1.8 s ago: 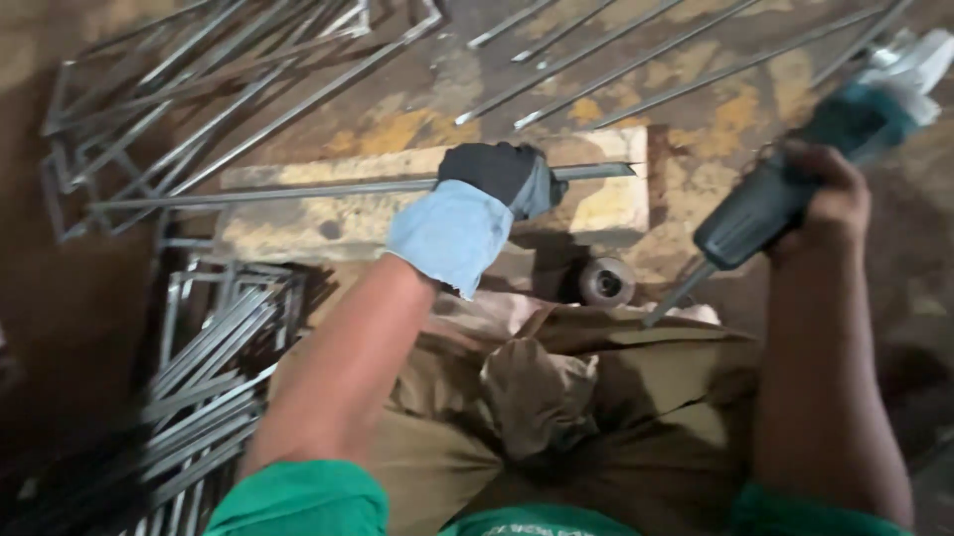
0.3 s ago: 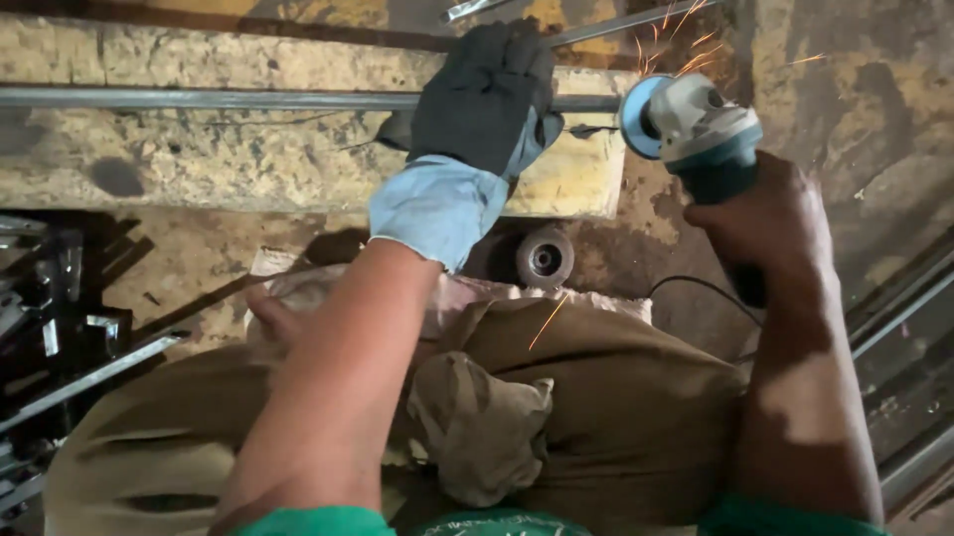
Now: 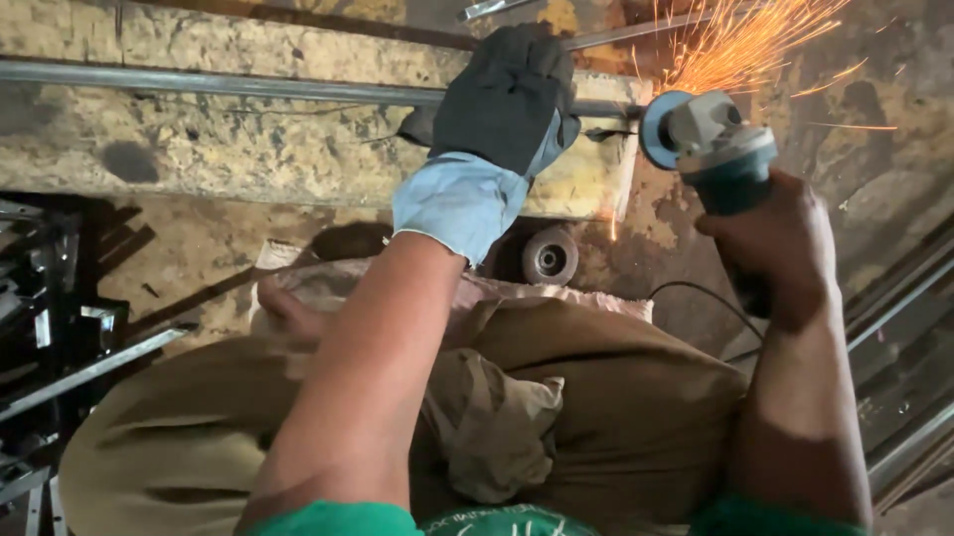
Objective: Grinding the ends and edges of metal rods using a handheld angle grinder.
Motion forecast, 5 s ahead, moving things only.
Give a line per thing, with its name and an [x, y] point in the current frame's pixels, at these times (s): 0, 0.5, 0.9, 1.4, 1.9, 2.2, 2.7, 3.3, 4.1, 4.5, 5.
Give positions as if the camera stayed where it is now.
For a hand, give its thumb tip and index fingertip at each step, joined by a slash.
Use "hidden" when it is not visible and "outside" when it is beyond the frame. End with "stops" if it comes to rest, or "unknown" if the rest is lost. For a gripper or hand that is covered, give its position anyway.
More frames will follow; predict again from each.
teal angle grinder: [730, 182] [743, 197] [751, 190] [722, 198] [685, 167] [678, 171] [711, 176] [704, 195] [707, 207] [705, 213] [687, 164]
long square metal rod: [298, 89] [288, 79] [244, 85] [272, 111] [299, 112] [300, 116] [297, 116] [292, 99] [317, 113] [329, 114] [329, 116]
left hand: [544, 74]/[556, 51] [545, 65]/[543, 28] [534, 84]/[534, 74] [542, 146]/[537, 69] [548, 154]/[547, 82] [550, 156]/[548, 85] [548, 153]/[544, 76] [548, 147]/[539, 63] [552, 152]/[551, 72] [557, 151]/[551, 63] [554, 150]/[559, 75]
right hand: [707, 226]/[740, 193] [718, 234]/[758, 206] [722, 231]/[763, 200] [697, 238]/[738, 201] [668, 209]/[705, 163] [661, 212]/[698, 169] [688, 218]/[732, 173] [678, 239]/[718, 204] [684, 244]/[734, 195] [684, 254]/[723, 218] [675, 211]/[707, 170]

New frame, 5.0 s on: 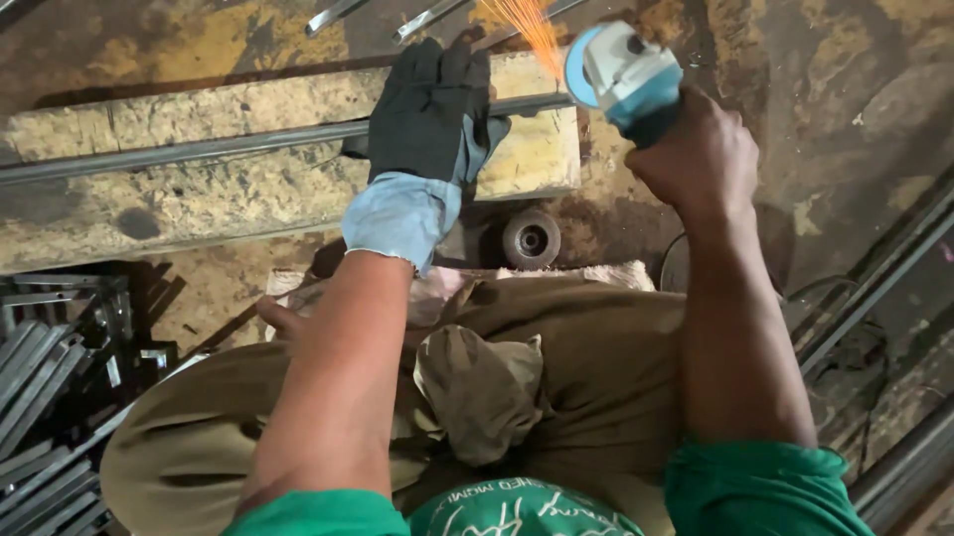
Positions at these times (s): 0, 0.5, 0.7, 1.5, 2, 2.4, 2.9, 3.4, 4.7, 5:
teal angle grinder: [645, 109] [632, 120] [631, 100] [627, 117] [657, 124] [630, 104] [618, 121] [614, 121] [644, 157] [648, 155]
left hand: [497, 125]/[479, 52] [498, 122]/[479, 58] [502, 121]/[483, 52] [499, 120]/[484, 51] [517, 159]/[473, 48] [519, 170]/[482, 65] [516, 166]/[481, 62] [498, 131]/[479, 57] [455, 100]/[464, 57] [458, 105]/[466, 55]
right hand: [641, 159]/[671, 109] [634, 163]/[655, 102] [639, 146]/[664, 81] [627, 163]/[653, 109] [639, 170]/[679, 126] [628, 156]/[663, 90] [624, 167]/[644, 117] [633, 155]/[646, 106] [626, 184]/[638, 165] [628, 183]/[641, 163]

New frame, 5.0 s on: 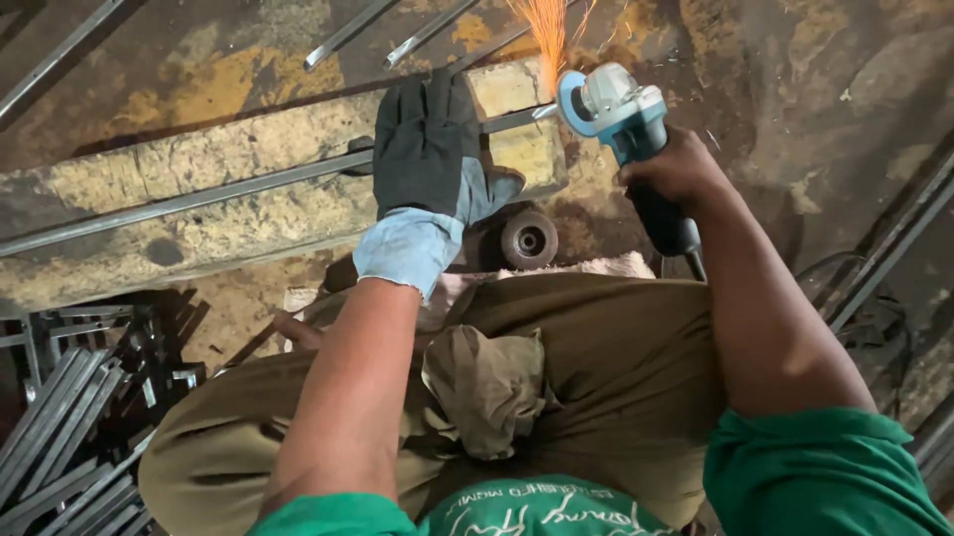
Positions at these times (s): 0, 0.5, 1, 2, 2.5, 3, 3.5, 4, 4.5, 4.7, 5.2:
teal angle grinder: [641, 146] [645, 131] [607, 110] [612, 117] [610, 110] [590, 117] [620, 98] [618, 115] [626, 105] [631, 107] [640, 114]
left hand: [442, 123]/[443, 74] [489, 162]/[448, 75] [489, 177]/[448, 97] [493, 177]/[461, 101] [474, 160]/[457, 103] [479, 161]/[462, 105] [465, 150]/[453, 102] [472, 154]/[454, 98] [476, 157]/[457, 98] [472, 169]/[451, 101] [446, 133]/[434, 72]
right hand: [624, 177]/[636, 155] [624, 167]/[650, 132] [616, 153]/[638, 89] [621, 166]/[636, 93] [618, 158]/[642, 100] [603, 159]/[618, 107] [630, 149]/[649, 87] [628, 160]/[647, 100] [633, 156]/[653, 94] [632, 148]/[659, 96] [631, 158]/[660, 114]

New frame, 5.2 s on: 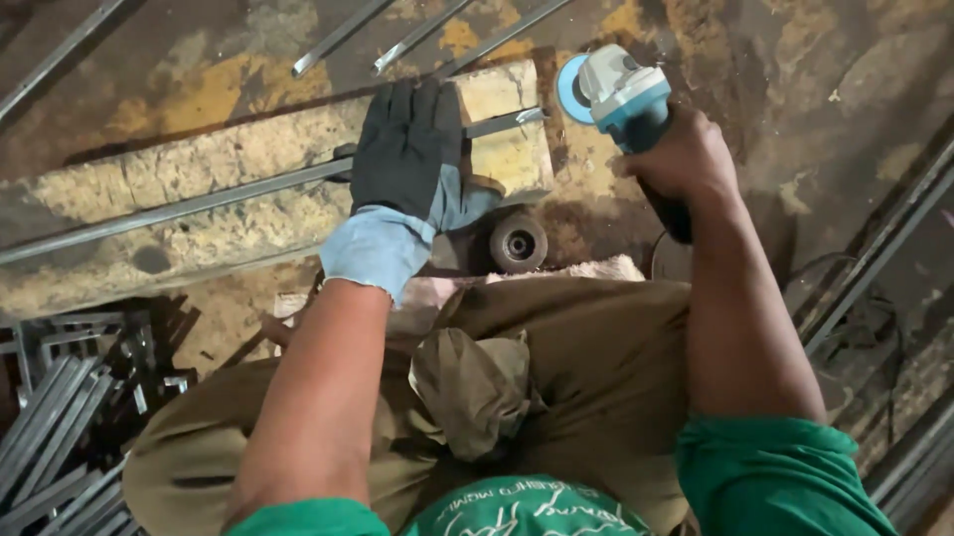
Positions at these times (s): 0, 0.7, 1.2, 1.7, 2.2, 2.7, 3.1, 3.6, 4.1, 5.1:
teal angle grinder: [638, 127] [653, 128] [640, 109] [625, 82] [610, 88] [622, 85] [660, 113] [635, 163] [646, 160] [645, 152]
long square metal rod: [268, 185] [270, 165] [278, 157] [278, 155] [275, 152] [279, 158] [279, 157] [247, 163] [249, 165] [221, 192]
left hand: [447, 139]/[437, 80] [408, 100]/[413, 69] [453, 111]/[425, 43] [453, 101]/[437, 29] [454, 86]/[423, 34] [459, 104]/[433, 42] [416, 73]/[420, 45] [422, 96]/[416, 45] [416, 90]/[419, 55] [466, 173]/[408, 87]
right hand: [628, 169]/[658, 127] [636, 168]/[666, 125] [627, 158]/[658, 95] [631, 134]/[653, 66] [624, 137]/[647, 68] [631, 133]/[656, 62] [647, 149]/[679, 99] [632, 189]/[618, 172] [635, 184]/[627, 181] [631, 177]/[637, 157]

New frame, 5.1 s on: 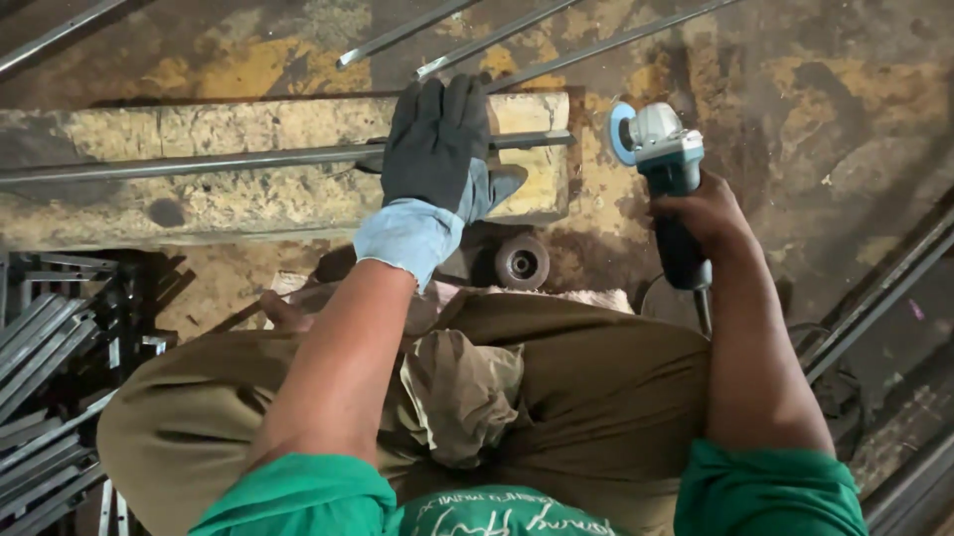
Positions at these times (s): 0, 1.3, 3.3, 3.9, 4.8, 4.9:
teal angle grinder: [671, 185] [618, 134] [717, 122] [753, 113] [734, 117] [736, 104]
long square metal rod: [276, 156] [262, 160] outside [119, 145] [359, 123] [342, 127]
left hand: [513, 176]/[475, 85] [520, 182]/[477, 84] outside outside [302, 144]/[242, 103] [329, 146]/[287, 99]
right hand: [655, 206]/[661, 188] [622, 174]/[641, 121] [730, 105]/[707, 104] [743, 99]/[723, 93] [723, 111]/[701, 98] [715, 106]/[698, 96]

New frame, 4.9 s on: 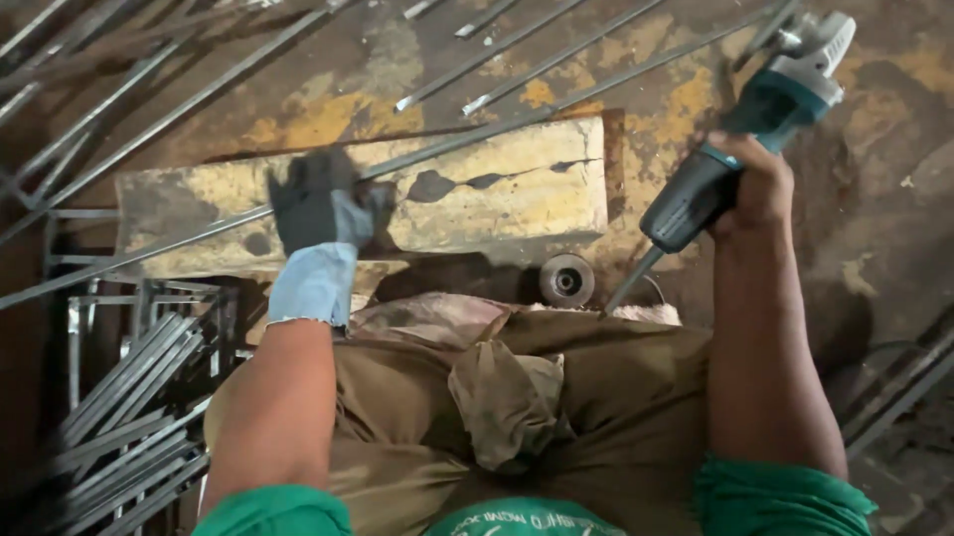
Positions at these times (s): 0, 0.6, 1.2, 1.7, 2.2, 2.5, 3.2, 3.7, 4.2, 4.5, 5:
teal angle grinder: [750, 137] [750, 139] [711, 217] [705, 221] [702, 211] [709, 212] [665, 160] [667, 173] [685, 162] [701, 165] [670, 166]
long square metal rod: [380, 170] [315, 207] [331, 214] [337, 208] [333, 207] [336, 210] [329, 211] [327, 215] [331, 209] [321, 213] [323, 219]
left hand: [369, 187]/[335, 149] [479, 192]/[451, 135] [488, 222]/[447, 143] [488, 225]/[447, 141] [487, 225]/[447, 144] [486, 223]/[447, 143] [488, 223]/[446, 143] [489, 224]/[448, 145] [491, 230]/[449, 138] [482, 226]/[446, 146] [483, 239]/[449, 156]
right hand: [726, 141]/[712, 131] [709, 160]/[744, 127] [701, 241]/[711, 219] [690, 246]/[699, 235] [689, 236]/[691, 221] [694, 240]/[717, 219] [662, 206]/[690, 161] [659, 213]/[688, 167] [666, 210]/[698, 168] [678, 208]/[722, 162] [663, 207]/[692, 164]

